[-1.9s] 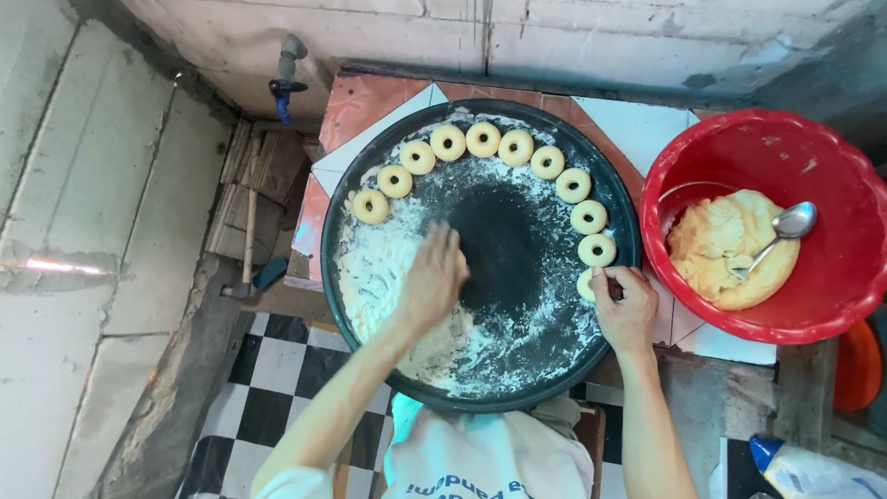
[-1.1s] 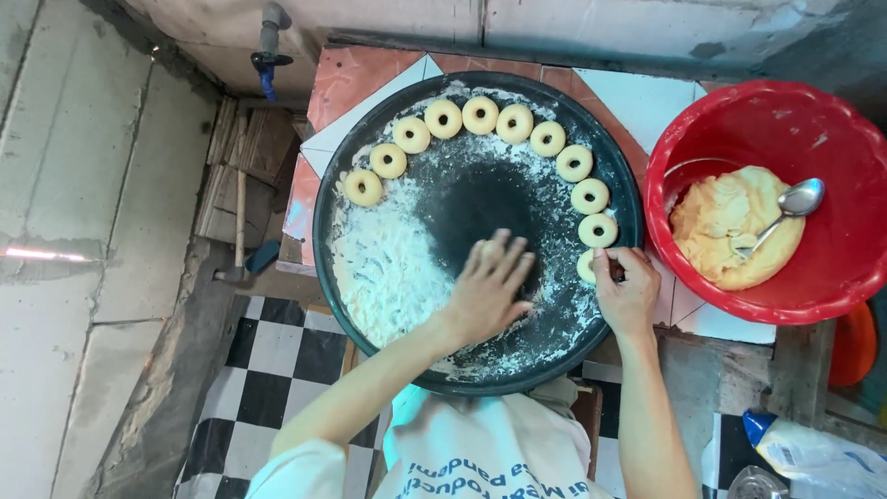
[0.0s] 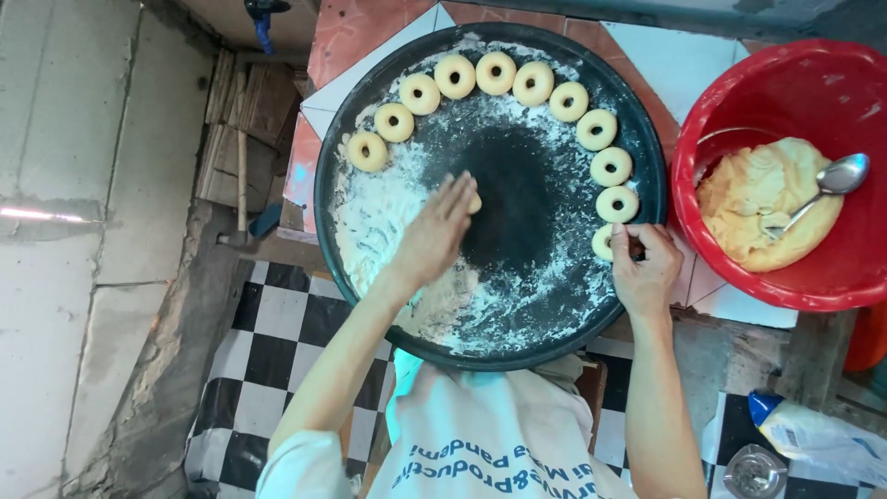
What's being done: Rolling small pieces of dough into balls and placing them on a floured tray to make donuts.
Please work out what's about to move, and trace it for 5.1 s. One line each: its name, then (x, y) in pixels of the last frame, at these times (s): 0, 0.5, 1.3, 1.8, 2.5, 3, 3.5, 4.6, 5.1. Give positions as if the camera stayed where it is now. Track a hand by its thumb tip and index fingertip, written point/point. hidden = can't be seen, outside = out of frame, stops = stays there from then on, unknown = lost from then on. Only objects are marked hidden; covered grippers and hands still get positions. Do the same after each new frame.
small pale yellow dough ball: (473, 202) (464, 196) (435, 198) (432, 226) hidden hidden hidden hidden (466, 223)
left hand: (469, 222)/(478, 188) (477, 218)/(462, 171) (483, 280)/(441, 219) (471, 255)/(432, 190) (508, 267)/(485, 221) (504, 276)/(487, 224) (489, 257)/(490, 210) (522, 257)/(499, 199) (493, 220)/(472, 173)

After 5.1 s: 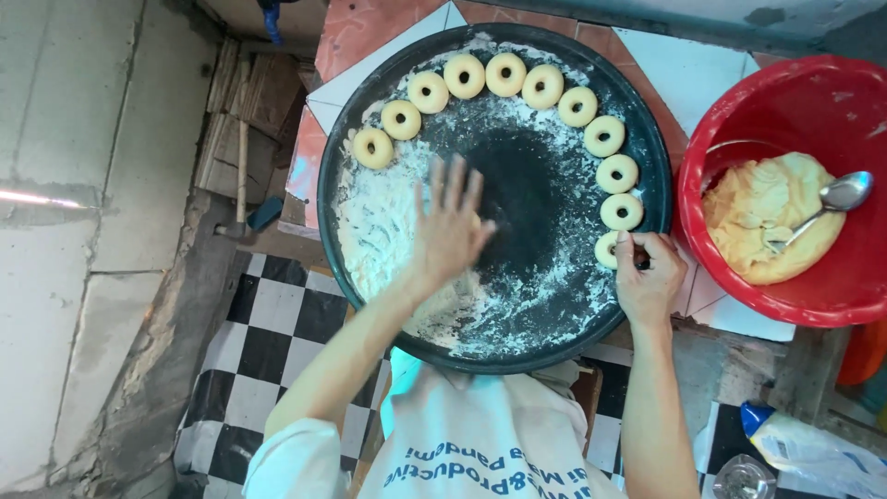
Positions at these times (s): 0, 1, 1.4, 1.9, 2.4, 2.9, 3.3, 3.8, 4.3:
left hand: (501, 220)/(481, 172) (497, 190)/(477, 151) (552, 235)/(542, 182) (549, 264)/(541, 210) (380, 243)/(380, 237) (385, 247)/(379, 248) (371, 242)/(372, 261) (385, 249)/(382, 252) (390, 247)/(378, 255)
right hand: (624, 232)/(621, 245) (625, 233)/(623, 246) (623, 234)/(619, 247) (608, 237)/(605, 245) (422, 191)/(417, 157) (408, 214)/(413, 173) (436, 254)/(440, 209) (467, 235)/(480, 191) (461, 184)/(479, 148)

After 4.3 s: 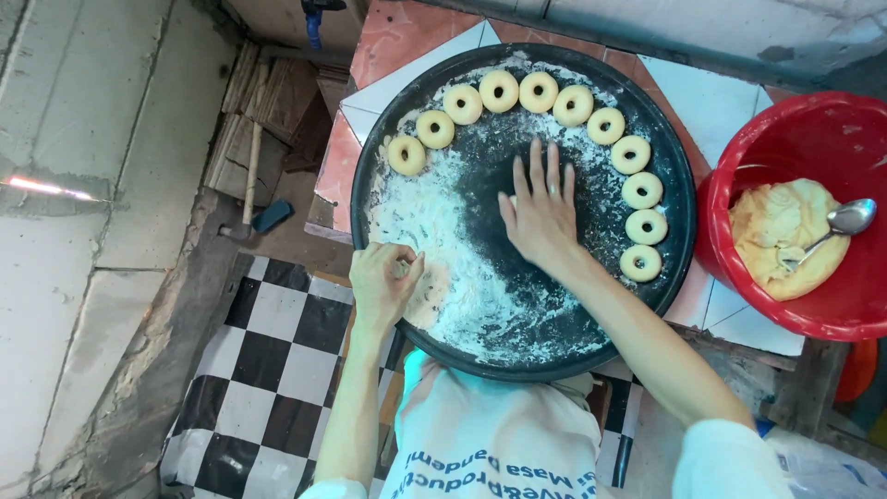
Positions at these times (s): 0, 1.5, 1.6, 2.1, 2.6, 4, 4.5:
left hand: (425, 255)/(413, 262) (424, 254)/(416, 258) (423, 255)/(417, 258) (411, 247)/(403, 281) (424, 255)/(420, 257) (407, 249)/(415, 241) (411, 246)/(416, 240)
right hand: (500, 197)/(517, 163) (452, 238)/(457, 196) (477, 198)/(491, 156) (453, 217)/(460, 179) (448, 247)/(453, 205) (463, 179)/(473, 134) (411, 205)/(416, 159)

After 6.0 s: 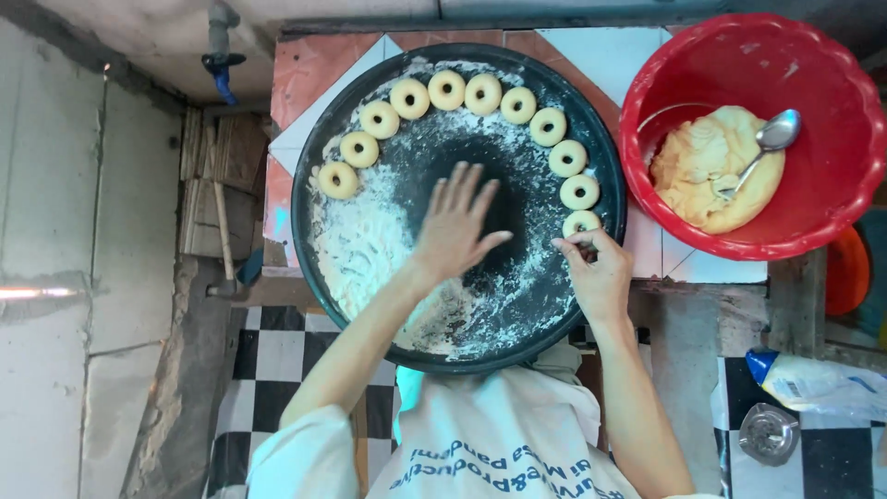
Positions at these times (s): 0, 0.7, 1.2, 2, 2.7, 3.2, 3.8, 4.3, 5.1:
small pale yellow dough ball: hidden hidden hidden hidden hidden hidden (432, 203) (435, 221) (441, 259)
left hand: (513, 236)/(495, 184) (550, 238)/(549, 191) (536, 265)/(534, 220) (532, 194)/(517, 148) (488, 177)/(464, 135) (545, 207)/(530, 161) (422, 193)/(434, 179) (398, 200)/(455, 166) (355, 210)/(421, 150)
right hand: (549, 242)/(563, 243) (562, 239)/(566, 246) (576, 232)/(573, 227) (570, 239)/(566, 235) (570, 243)/(567, 236) (569, 242)/(564, 237) (560, 252)/(550, 242) (425, 211)/(419, 158) (404, 267)/(408, 184)

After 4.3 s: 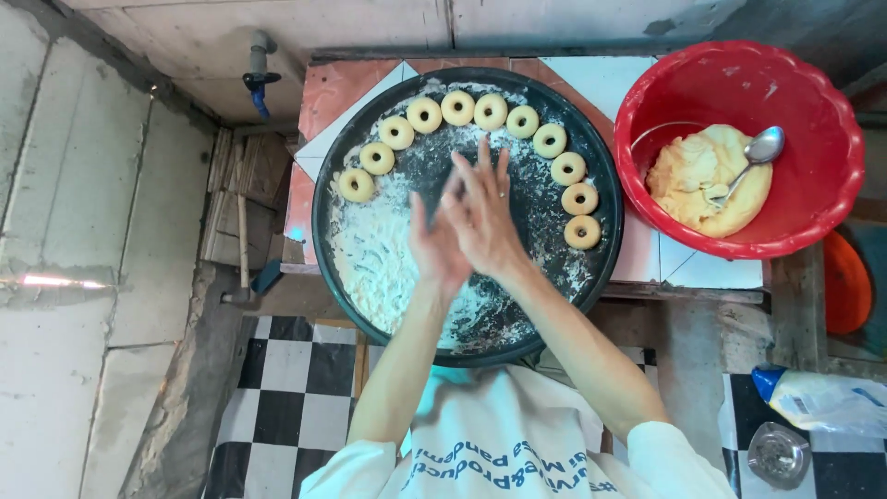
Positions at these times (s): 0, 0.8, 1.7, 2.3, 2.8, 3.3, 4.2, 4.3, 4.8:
small pale yellow dough ball: (445, 213) (450, 242) (440, 259) (433, 272) (439, 261) (444, 250) hidden hidden hidden
left hand: (413, 186)/(465, 160) (374, 192)/(435, 144) (459, 217)/(496, 181) (381, 228)/(447, 183) (390, 220)/(477, 180) (360, 199)/(428, 145) (422, 211)/(487, 166) (426, 211)/(482, 186) (407, 193)/(437, 158)
right hand: (437, 190)/(434, 143) (416, 251)/(423, 170) (433, 224)/(439, 157) (382, 310)/(378, 241) (418, 253)/(429, 176) (406, 265)/(427, 228) (418, 248)/(417, 186) (447, 206)/(463, 144) (414, 255)/(408, 201)

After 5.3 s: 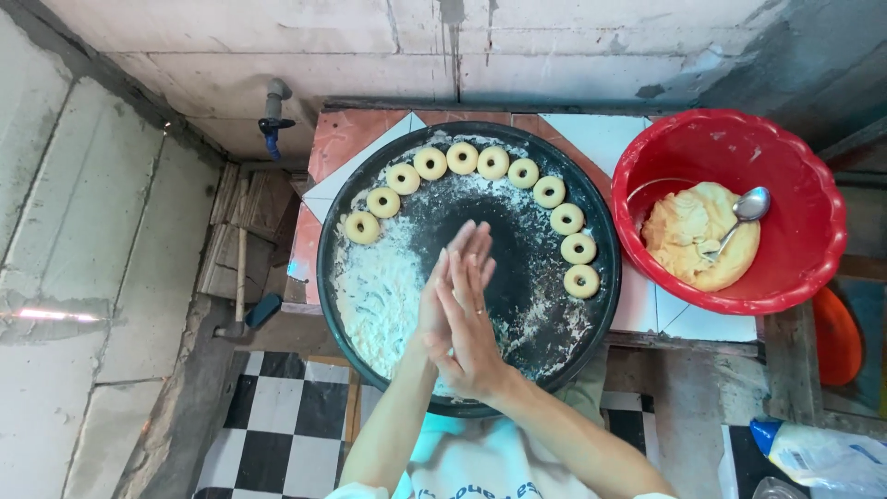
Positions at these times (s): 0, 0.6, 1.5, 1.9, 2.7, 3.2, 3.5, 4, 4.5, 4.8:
small pale yellow dough ball: hidden (479, 301) (462, 295) (460, 298) (456, 304) hidden hidden hidden (468, 274) hidden
left hand: (446, 251)/(472, 222) (469, 305)/(480, 243) (437, 241)/(468, 212) (434, 254)/(463, 221) (433, 248)/(461, 212) (433, 261)/(502, 228) (422, 257)/(480, 224) (433, 270)/(491, 245) (424, 248)/(440, 202) (459, 251)/(474, 210)
right hand: (425, 335)/(433, 276) (480, 255)/(492, 201) (428, 308)/(424, 246) (434, 302)/(423, 250) (413, 329)/(409, 266) (424, 319)/(422, 257) (409, 313)/(399, 258) (452, 268)/(453, 210) (431, 293)/(419, 245) (460, 254)/(456, 208)

